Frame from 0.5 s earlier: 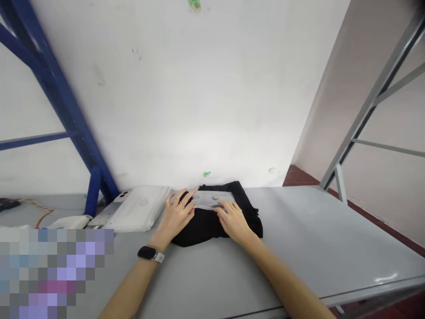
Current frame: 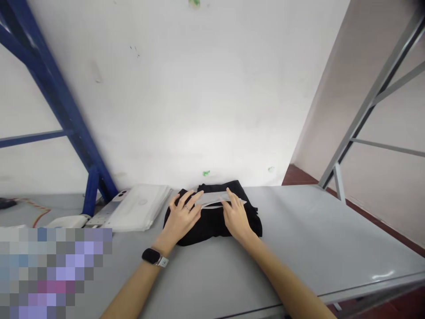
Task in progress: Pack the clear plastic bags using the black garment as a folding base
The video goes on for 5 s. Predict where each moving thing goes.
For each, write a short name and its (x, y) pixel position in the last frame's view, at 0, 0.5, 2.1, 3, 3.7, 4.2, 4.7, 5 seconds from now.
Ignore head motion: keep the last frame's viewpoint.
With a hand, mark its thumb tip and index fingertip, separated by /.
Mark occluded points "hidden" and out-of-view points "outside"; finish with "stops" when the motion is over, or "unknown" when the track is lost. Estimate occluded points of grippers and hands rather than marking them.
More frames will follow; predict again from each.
clear plastic bag: (214, 198) (214, 206) (139, 207) stops
black garment: (212, 217) (212, 217) (212, 217) (212, 217) (211, 211) (214, 162) (214, 214) (214, 214)
left hand: (199, 208)/(200, 210) (212, 218)/(218, 215) (119, 218)/(140, 199) (188, 197)/(190, 192) (174, 199)/(173, 200) (169, 151)/(170, 151) (162, 230)/(169, 226) (194, 203)/(198, 199)
right hand: (227, 207)/(220, 201) (228, 207)/(223, 205) (239, 203)/(224, 196) (225, 189)/(224, 183) (240, 198)/(235, 196) (256, 140)/(253, 139) (258, 227)/(254, 223) (230, 202)/(228, 191)

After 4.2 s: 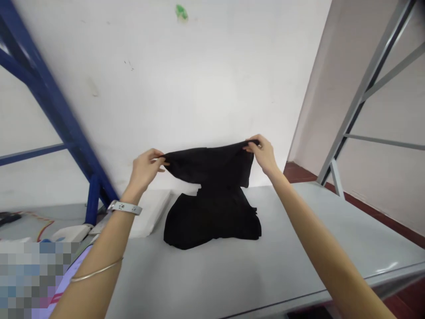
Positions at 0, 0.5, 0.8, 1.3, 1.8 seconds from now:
black garment: (210, 166) (212, 216) stops
left hand: (166, 158)/(167, 158) (163, 235)/(169, 231) (193, 207)/(197, 202) (207, 219)/(203, 203) unknown
right hand: (250, 142)/(247, 141) (256, 227)/(253, 223) (228, 204)/(226, 193) (217, 211)/(217, 201) (220, 215)/(219, 203)

